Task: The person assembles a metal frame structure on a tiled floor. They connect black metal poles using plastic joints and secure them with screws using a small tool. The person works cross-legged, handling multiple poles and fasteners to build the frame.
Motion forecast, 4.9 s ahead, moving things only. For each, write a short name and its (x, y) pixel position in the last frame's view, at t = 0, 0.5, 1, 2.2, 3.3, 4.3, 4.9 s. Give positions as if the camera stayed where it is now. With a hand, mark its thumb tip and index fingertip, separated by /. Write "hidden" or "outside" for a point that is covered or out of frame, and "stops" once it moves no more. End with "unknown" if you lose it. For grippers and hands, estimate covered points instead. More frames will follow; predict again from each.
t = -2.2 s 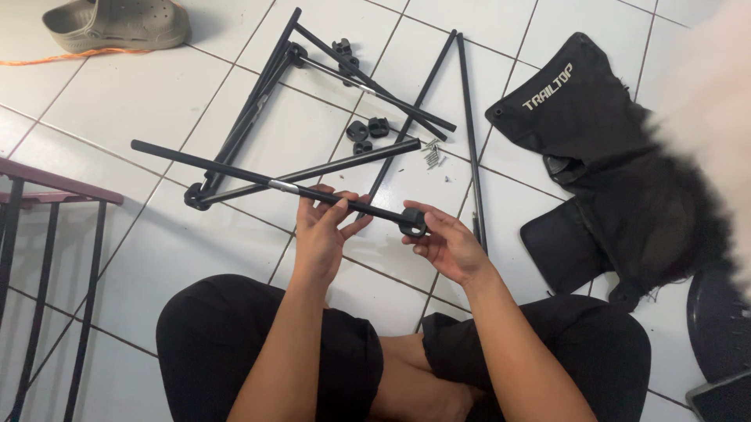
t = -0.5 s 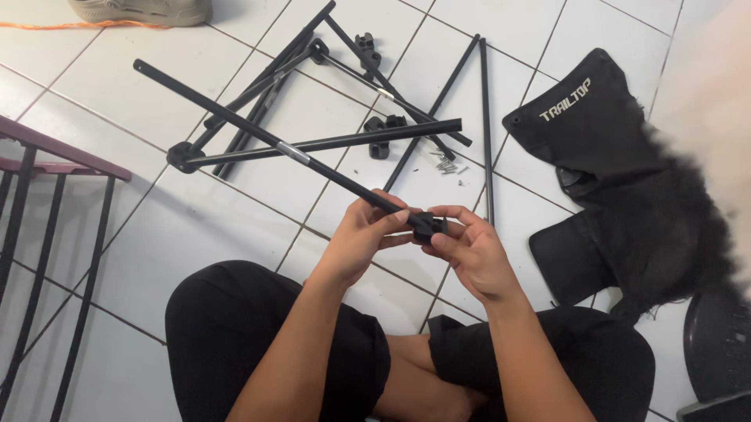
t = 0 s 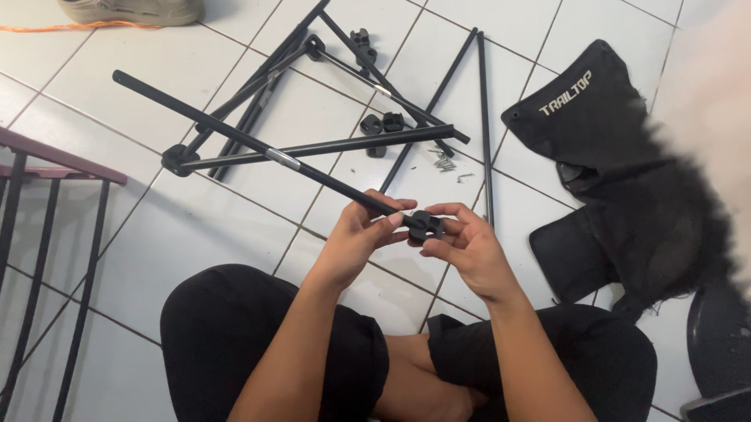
black folding pole frame: (282, 158) (273, 144) (272, 106) (265, 126) (277, 112) (276, 117) (274, 119)
black plastic joint: (424, 227) (418, 217) (422, 183) (473, 206) (457, 192) (443, 191) (446, 194)
left hand: (397, 215)/(400, 210) (391, 198)/(390, 197) (393, 163)/(396, 162) (407, 178)/(411, 176) (411, 174)/(412, 170) stops
right hand: (424, 241)/(425, 214) (460, 216)/(460, 202) (460, 181)/(452, 177) (470, 222)/(482, 178) (460, 199)/(461, 164) (458, 183)/(464, 167) (484, 204)/(494, 186)

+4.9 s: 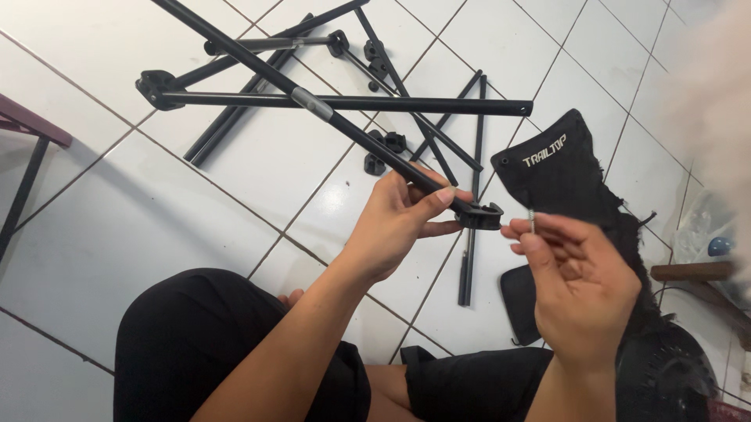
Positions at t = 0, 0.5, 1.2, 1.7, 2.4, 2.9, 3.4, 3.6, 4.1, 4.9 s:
black folding pole frame: (312, 103) (312, 105) (310, 111) (311, 114) (308, 118) (301, 115) (315, 112) (316, 113) (320, 112) (327, 110)
black plastic joint: (481, 217) (480, 214) (472, 207) (468, 206) (467, 207) stops
small silver screw: (532, 222) (482, 228) (471, 215) (465, 215) (459, 212) (456, 211) (454, 211) (457, 215) (454, 216) hidden
black-handled screwdriver: (464, 279) (464, 279) (464, 279) (464, 279) (464, 279) (456, 271) (513, 261) (504, 260) (497, 252) (499, 228)
left hand: (447, 189)/(446, 187) (450, 188)/(447, 186) (445, 186)/(445, 187) (444, 188)/(444, 188) (439, 189)/(437, 186) (430, 188)/(427, 183) (432, 185)/(430, 182) (434, 187)/(432, 184) (434, 188)/(433, 187) (441, 188)/(436, 183)
right hand: (528, 233)/(537, 217) (486, 238)/(497, 224) (466, 219)/(479, 207) (457, 222)/(476, 212) (512, 250)/(518, 245) (454, 286)/(461, 286) (523, 276)/(529, 267) (513, 267)/(518, 253) (506, 262)/(511, 247) (503, 250)/(507, 234)

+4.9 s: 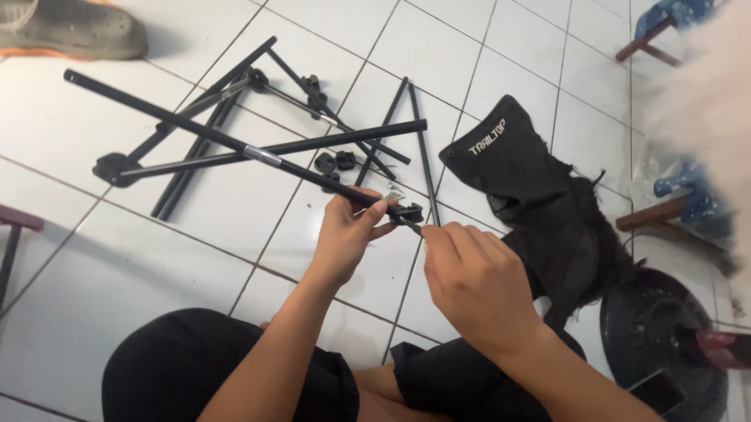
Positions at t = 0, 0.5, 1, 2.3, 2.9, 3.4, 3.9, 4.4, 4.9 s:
black plastic joint: (406, 215) (405, 209) (398, 205) (388, 215) (391, 208) (401, 210) (402, 212) (401, 210) (406, 203)
black-handled screwdriver: (419, 231) hidden hidden hidden (446, 206) (438, 223) (423, 225) (421, 223) (418, 221)
left hand: (383, 202)/(380, 198) (382, 198)/(383, 197) (373, 198)/(373, 194) (365, 203)/(366, 202) (366, 197)/(365, 195) (377, 197)/(375, 196) (379, 199)/(378, 198) (380, 201)/(377, 198) (384, 195)/(380, 192)
right hand: (432, 249)/(431, 234) (428, 247)/(426, 241) (428, 241)/(433, 228) (616, 336)/(626, 336) (453, 222)/(457, 211) (446, 241)/(445, 224) (424, 242)/(433, 241) (423, 239)/(430, 227) (418, 237)/(434, 238)

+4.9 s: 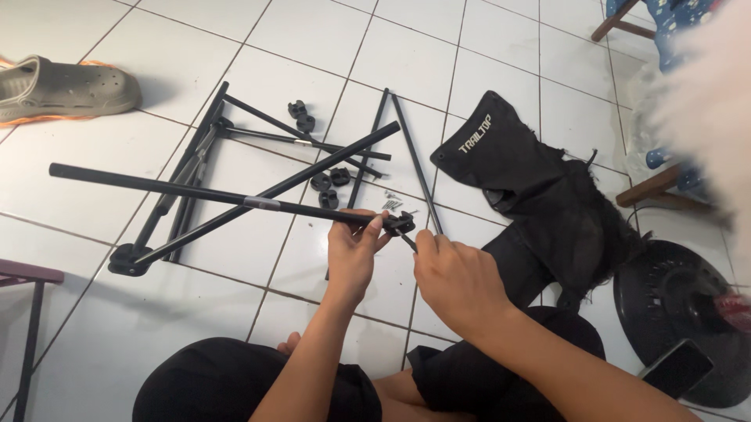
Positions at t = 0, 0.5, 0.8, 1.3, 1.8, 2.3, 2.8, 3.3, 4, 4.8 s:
black folding pole frame: (262, 204) (272, 202) (275, 201) (271, 210) (272, 220) (272, 244) (276, 251) (275, 257) stops
black-handled screwdriver: (411, 244) (411, 239) (407, 240) (406, 241) (413, 255) (409, 266) stops
left hand: (378, 220)/(374, 217) (380, 219)/(377, 217) (380, 219)/(375, 216) (381, 215)/(379, 212) (381, 217)/(374, 216) (376, 227)/(364, 224) stops
right hand: (413, 258)/(430, 257) (411, 249)/(429, 249) (411, 248)/(429, 250) (409, 239)/(402, 257) (414, 242)/(401, 256) (412, 252)/(399, 261) (408, 253)/(395, 264) (407, 250)/(399, 264) stops

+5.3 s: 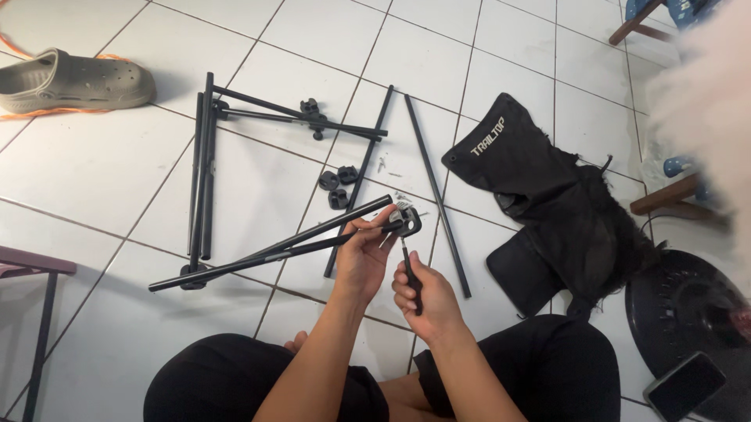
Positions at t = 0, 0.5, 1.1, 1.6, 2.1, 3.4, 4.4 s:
black folding pole frame: (277, 256) (277, 252) (276, 248) (275, 250) (263, 249) (266, 242) (260, 265)
black-handled screwdriver: (412, 274) (411, 276) (414, 280) (415, 281) (437, 256) (439, 237) (434, 228)
left hand: (375, 232)/(368, 226) (378, 232)/(370, 226) (380, 234)/(372, 231) (382, 233)/(372, 232) (374, 239)/(364, 235) (384, 240)/(374, 235) (385, 245)/(377, 240)
right hand: (413, 254)/(405, 269) (413, 258)/(406, 271) (414, 258)/(407, 272) (410, 261)/(410, 271) (431, 249)/(416, 259) (418, 234)/(405, 231) (427, 219)/(404, 227)

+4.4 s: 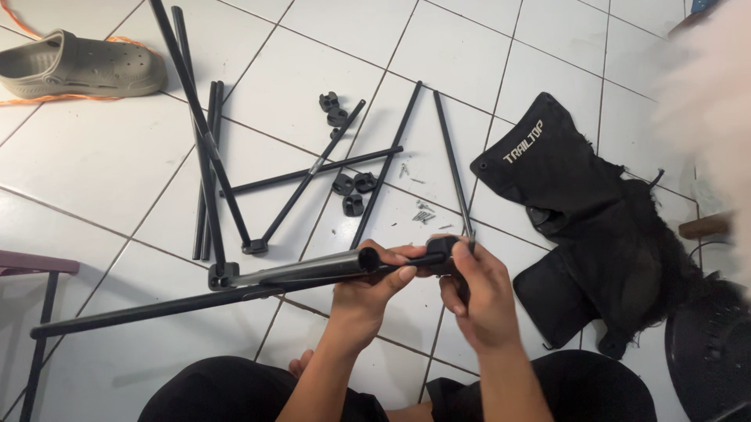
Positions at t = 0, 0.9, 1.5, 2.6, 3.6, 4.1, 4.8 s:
black folding pole frame: (270, 285) (266, 300) (255, 309) (258, 252) (252, 252) (252, 258) (263, 268)
black plastic joint: (444, 254) (444, 250) (445, 254) (429, 223) (422, 222) (423, 216) (434, 219)
black-handled screwdriver: (469, 256) (482, 260) (483, 260) (442, 279) (441, 282) (437, 262) (446, 278)
left hand: (411, 270)/(401, 264) (417, 271)/(407, 267) (416, 269)/(401, 272) (399, 226)/(392, 227) (392, 222)/(387, 224) (392, 221)/(384, 222) (401, 228)/(389, 227)
right hand: (462, 245)/(434, 250) (464, 238)/(433, 254) (469, 242)/(436, 260) (434, 292)/(439, 283) (430, 287)/(435, 279) (438, 268)/(429, 269) (448, 254)/(432, 266)

